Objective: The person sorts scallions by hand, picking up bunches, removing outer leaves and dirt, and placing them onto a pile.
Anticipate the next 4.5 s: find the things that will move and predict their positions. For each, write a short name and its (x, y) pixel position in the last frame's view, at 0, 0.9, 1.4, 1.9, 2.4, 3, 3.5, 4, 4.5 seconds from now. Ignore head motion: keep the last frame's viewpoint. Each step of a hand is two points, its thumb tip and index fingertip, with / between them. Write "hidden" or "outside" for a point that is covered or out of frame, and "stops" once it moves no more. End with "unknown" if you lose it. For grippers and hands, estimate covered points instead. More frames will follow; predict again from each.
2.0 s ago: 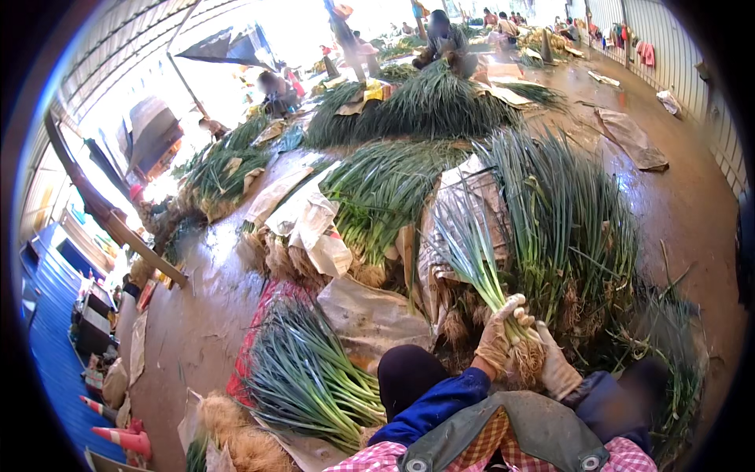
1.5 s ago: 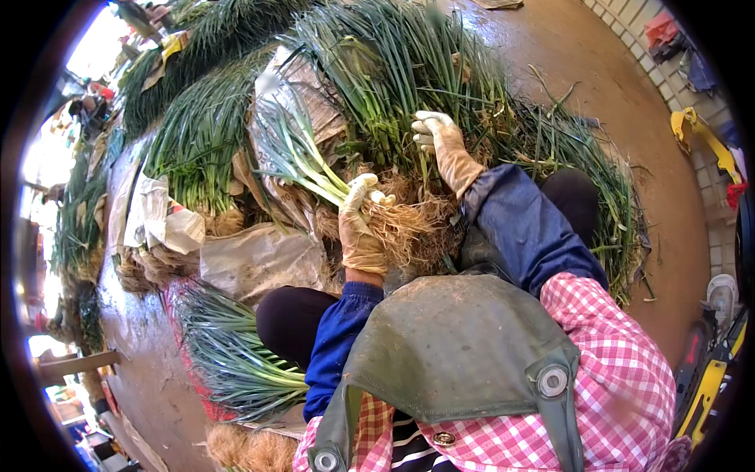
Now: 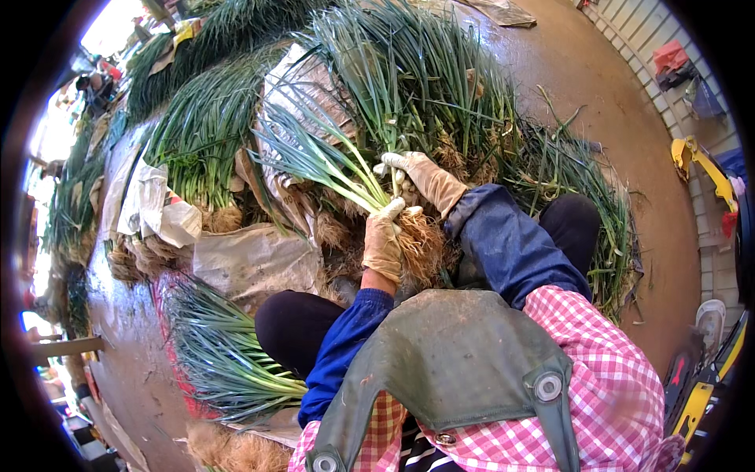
bunch of peeled scallions: (363, 192) (362, 190) (359, 190) (360, 190) (357, 193) (359, 189) (357, 186) (301, 191) (371, 187)
left hand: (398, 200)/(401, 195) (399, 197)/(394, 177) (399, 203)/(392, 194) (394, 197)/(394, 186) (392, 201)/(386, 193) (396, 197)/(386, 186) (391, 198)/(388, 194) (330, 201)/(341, 185) (407, 199)/(409, 199)
right hand: (387, 157)/(382, 168) (453, 136)/(440, 142) (382, 192)/(389, 188) (433, 202)/(441, 191) (377, 172)/(390, 169) (403, 182)/(407, 183) (367, 145)/(362, 153) outside (455, 123)/(459, 121)

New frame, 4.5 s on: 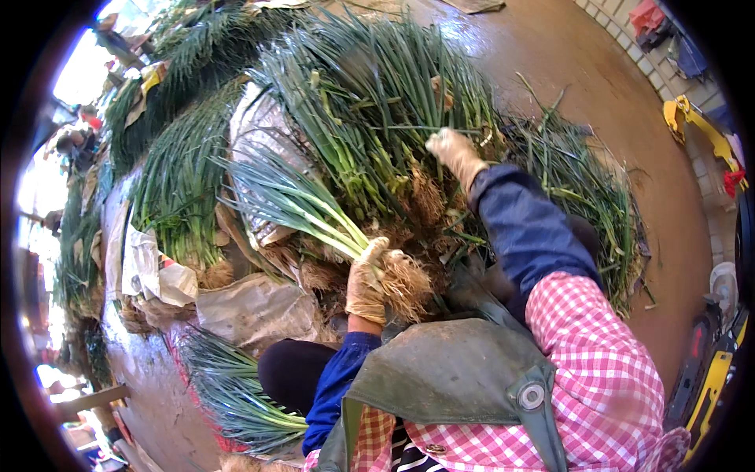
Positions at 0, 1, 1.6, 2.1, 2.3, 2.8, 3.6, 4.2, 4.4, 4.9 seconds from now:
bunch of peeled scallions: (344, 238) (347, 232) (348, 236) (349, 238) (346, 237) (332, 244) (334, 236) (339, 239) (334, 250) (318, 239)
loose green outer leaves: hidden hidden hidden hidden hidden hidden hidden (307, 155) (292, 163) (312, 269)
left hand: (383, 245)/(386, 243) (387, 238)/(391, 224) (381, 235)/(389, 226) (377, 242)/(388, 229) (381, 246)/(390, 235) (369, 243)/(373, 233) (368, 248)/(384, 234) (378, 248)/(383, 239) (367, 247)/(370, 240) (357, 246)/(365, 237)
right hand: (429, 143)/(433, 139) (371, 155)/(363, 163) (419, 166)/(418, 170) (359, 162)/(346, 176) (345, 164)/(346, 178) (343, 180)/(344, 195) (364, 217)/(355, 231) (365, 193)/(367, 189) (353, 206)/(356, 195) (353, 254)/(354, 246)

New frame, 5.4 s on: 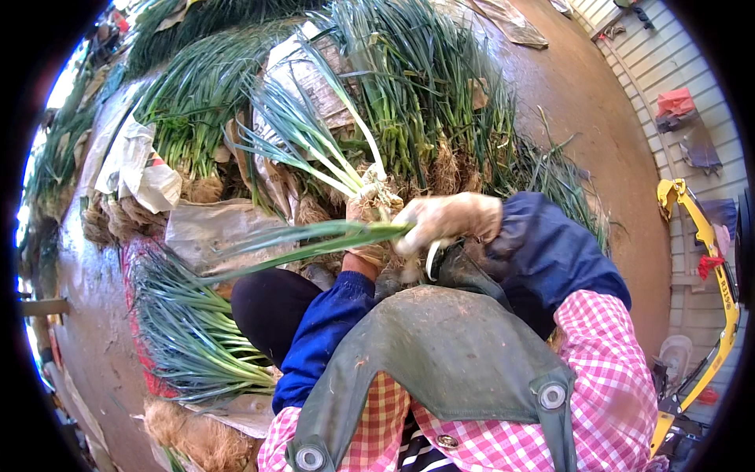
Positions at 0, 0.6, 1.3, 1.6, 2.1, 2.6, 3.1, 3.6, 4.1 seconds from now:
bunch of peeled scallions: (342, 175) (341, 178) (352, 178) (361, 169) (350, 168) (374, 175) (327, 159) (337, 173) (329, 172)
clump of unpeeled scallions with roots: hidden hidden hidden hidden (407, 126) (407, 126) (407, 126) (408, 120) (446, 32)
left hand: (356, 196)/(368, 187) (373, 188)/(376, 173) (382, 191)/(387, 174) (394, 183)/(395, 163) (371, 176)/(390, 172) (407, 193)/(415, 184) (347, 171)/(361, 164) (368, 181)/(376, 179) (364, 170)/(365, 170)
right hand: (406, 253)/(397, 254) (473, 165)/(471, 169) (395, 178)/(384, 176) (430, 224)/(425, 218) (391, 203)/(386, 193) (398, 233)/(407, 227) (410, 197)/(416, 184) (400, 176)/(416, 169) (500, 44)/(481, 41)

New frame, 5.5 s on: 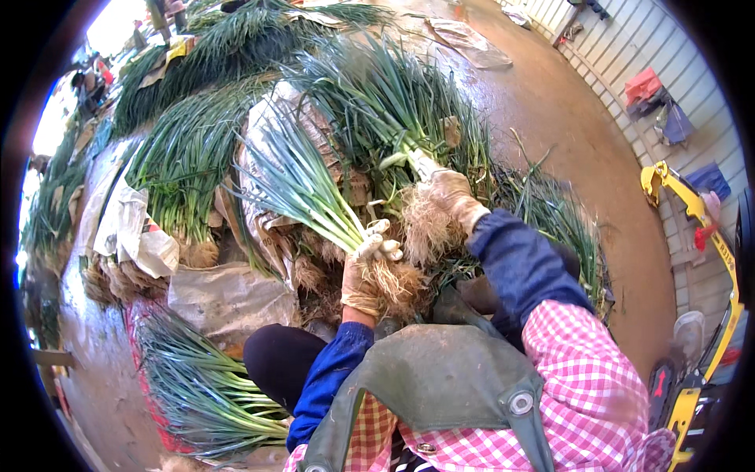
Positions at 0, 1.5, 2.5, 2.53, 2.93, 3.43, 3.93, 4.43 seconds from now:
bunch of peeled scallions: (344, 231) (352, 236) (332, 238) (334, 238) (326, 238) (327, 241) (349, 232) (348, 236)
left hand: (378, 238)/(384, 223) (379, 241)/(382, 235) (361, 236)/(371, 227) (361, 236)/(371, 227) (351, 237)/(363, 227) (359, 243)/(360, 229) (380, 238)/(375, 225) (382, 244)/(378, 236)
right hand: (425, 178)/(415, 158) (391, 200)/(393, 200) (573, 16)/(559, 9) (572, 17)/(557, 11) (359, 194)/(348, 203) (370, 234)/(368, 239) (371, 226)/(373, 221) (385, 239)/(382, 237)

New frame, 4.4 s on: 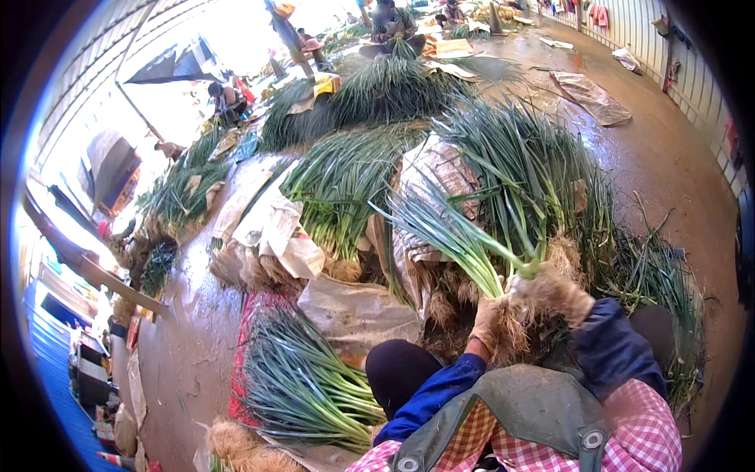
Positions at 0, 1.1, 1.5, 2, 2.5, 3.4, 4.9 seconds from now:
bunch of peeled scallions: (486, 277) (478, 293) (462, 291) (476, 291) (470, 291) (482, 289) (474, 286)
clump of unpeeled scallions with roots: (549, 212) (549, 212) (532, 215) (555, 216) stops
left hand: (512, 289)/(510, 282) (504, 306)/(510, 305) (494, 294)/(500, 290) (504, 298)/(510, 295) (507, 301)/(506, 300) (508, 297)/(508, 292) (498, 288)/(508, 284)
right hand: (516, 283)/(514, 282) (513, 240)/(526, 236) (522, 201)/(523, 206) (509, 241)/(518, 231) (486, 289)/(487, 290) (532, 266)/(528, 271) (502, 277)/(492, 280)

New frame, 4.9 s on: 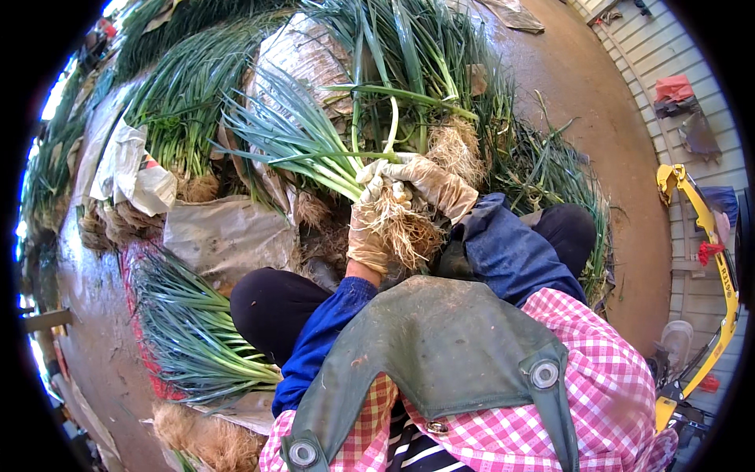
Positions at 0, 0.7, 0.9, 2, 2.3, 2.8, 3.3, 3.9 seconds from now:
bunch of peeled scallions: (347, 179) (355, 182) (360, 181) (308, 176) (335, 178) (339, 178) (357, 180) (348, 178)
single green scallion leaf: (354, 155) (368, 233) (336, 190) hidden hidden hidden hidden hidden
left hand: (379, 180)/(392, 175) (379, 189)/(390, 184) (389, 185)/(394, 185) (361, 190)/(369, 181) (379, 186)/(387, 178) (375, 187)/(383, 179) (375, 191)/(386, 186) (372, 193)/(384, 186)
right hand: (384, 166)/(370, 171) (395, 207)/(390, 206) (390, 171)/(387, 176) (509, 51)/(502, 48) (597, 193)/(599, 180) (406, 192)/(404, 201) (405, 213)/(400, 204) (390, 96)/(377, 101)

